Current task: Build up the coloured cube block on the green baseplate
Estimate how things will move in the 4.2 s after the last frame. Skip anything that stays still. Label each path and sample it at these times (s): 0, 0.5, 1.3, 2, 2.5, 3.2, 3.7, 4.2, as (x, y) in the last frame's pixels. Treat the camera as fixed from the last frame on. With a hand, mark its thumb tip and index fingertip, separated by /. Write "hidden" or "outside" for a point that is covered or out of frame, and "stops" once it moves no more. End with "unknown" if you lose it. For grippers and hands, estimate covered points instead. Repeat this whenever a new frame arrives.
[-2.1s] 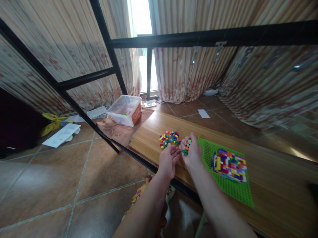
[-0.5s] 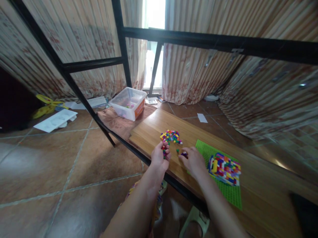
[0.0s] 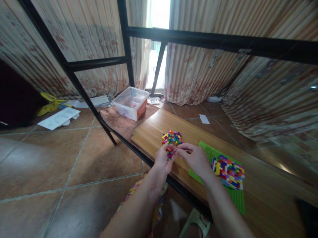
right hand: (177, 149)/(174, 149) (178, 151)/(177, 152) (173, 142)/(178, 139) (178, 146)/(178, 146) (179, 145)/(180, 145) (176, 143)/(175, 142) (179, 148)/(177, 148) (177, 146)/(173, 146)

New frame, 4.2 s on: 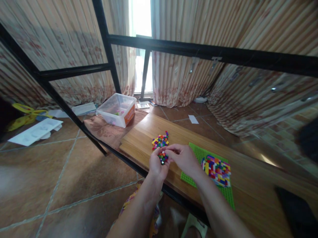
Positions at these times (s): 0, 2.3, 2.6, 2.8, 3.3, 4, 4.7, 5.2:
handful of small coloured cubes: (163, 157) (192, 170) (198, 171) (202, 172) (203, 167) (205, 151) (196, 153) (207, 156)
small pink cube: hidden (195, 169) (207, 174) (218, 178) (240, 178) (221, 165) (223, 168) hidden
left hand: (161, 148)/(164, 148) (193, 159)/(197, 162) unknown
right hand: (167, 152)/(163, 151) (200, 176)/(192, 172) (208, 180)/(200, 171) (225, 182)/(219, 177) (248, 177)/(236, 170) (223, 167)/(218, 167) (223, 168)/(226, 169) (228, 168)/(226, 168)

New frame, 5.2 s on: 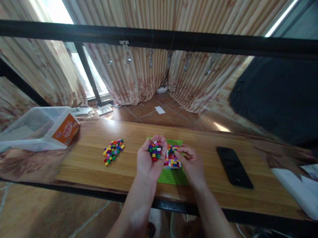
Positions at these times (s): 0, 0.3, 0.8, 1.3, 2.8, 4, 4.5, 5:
handful of small coloured cubes: (155, 150) (164, 152) (166, 151) (165, 153) (157, 151) (153, 150) (153, 150) (158, 151)
small white cube: (159, 149) (168, 151) (171, 150) (174, 150) (162, 167) (173, 153) (174, 152) hidden
small white cube: (156, 142) (164, 144) (166, 143) (164, 145) hidden hidden hidden (158, 143)
left hand: (152, 140)/(155, 138) (159, 140)/(165, 139) (162, 140)/(168, 138) (162, 141)/(167, 139) (155, 141)/(157, 140) (152, 141)/(152, 139) (151, 141)/(152, 139) (157, 142)/(160, 140)
right hand: (177, 152)/(177, 152) (178, 156)/(175, 154) (170, 159)/(169, 158) (170, 158)/(169, 158) (163, 171)/(161, 171) (174, 153)/(172, 153) (174, 152)/(174, 152) (178, 150)/(177, 150)

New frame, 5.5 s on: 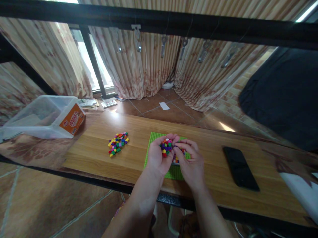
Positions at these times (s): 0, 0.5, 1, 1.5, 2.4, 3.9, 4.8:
handful of small coloured cubes: (166, 147) (159, 145) (158, 145) (157, 144) (162, 146) (159, 146) (157, 146)
small white cube: (167, 140) (159, 138) (158, 138) (158, 137) (163, 138) (160, 139) (159, 139)
left hand: (166, 137)/(170, 135) (158, 135)/(160, 133) (157, 135)/(160, 133) (157, 135)/(158, 133) (162, 135)/(166, 134) (160, 137)/(162, 134) (158, 137)/(160, 134)
right hand: (176, 148)/(174, 147) (188, 146)/(183, 143) (179, 149)/(175, 148) (180, 150)/(176, 149) (181, 148)/(179, 146) (184, 148)/(181, 145) (178, 150)/(176, 149)

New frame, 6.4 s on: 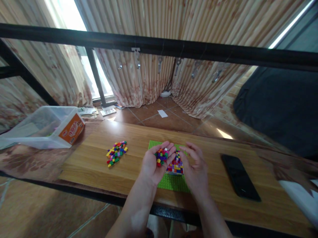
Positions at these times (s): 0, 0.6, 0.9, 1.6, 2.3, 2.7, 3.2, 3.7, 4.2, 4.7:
handful of small coloured cubes: (162, 157) (164, 157) (153, 154) (154, 155) (151, 154) stops
small white cube: (165, 149) (168, 150) (178, 151) (172, 157) (171, 182) (172, 184) (167, 179) (171, 159) stops
left hand: (162, 147)/(167, 143) (166, 148)/(169, 143) (153, 145)/(156, 142) (151, 144)/(155, 142) (150, 144)/(153, 142) stops
right hand: (182, 153)/(178, 150) (171, 150)/(166, 151) (179, 151)/(177, 151) (174, 157)/(171, 159) (178, 175)/(177, 177) (173, 182)/(171, 187) (171, 180)/(167, 188) (172, 158)/(169, 158) (173, 158)/(170, 159) (174, 156)/(171, 156)

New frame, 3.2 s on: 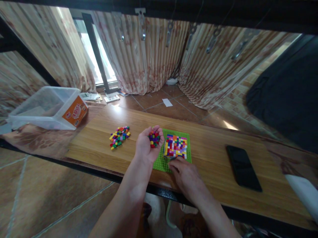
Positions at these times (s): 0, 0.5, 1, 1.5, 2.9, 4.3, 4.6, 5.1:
small white cube: (168, 164) (174, 145) (174, 143) (175, 143) (171, 143) hidden hidden hidden
right hand: (172, 165)/(168, 171) (175, 144)/(171, 145) (176, 145)/(172, 145) (177, 142)/(173, 142) (173, 143)/(170, 143) (176, 140)/(178, 136) (176, 140)/(177, 136) (181, 138)/(177, 134)

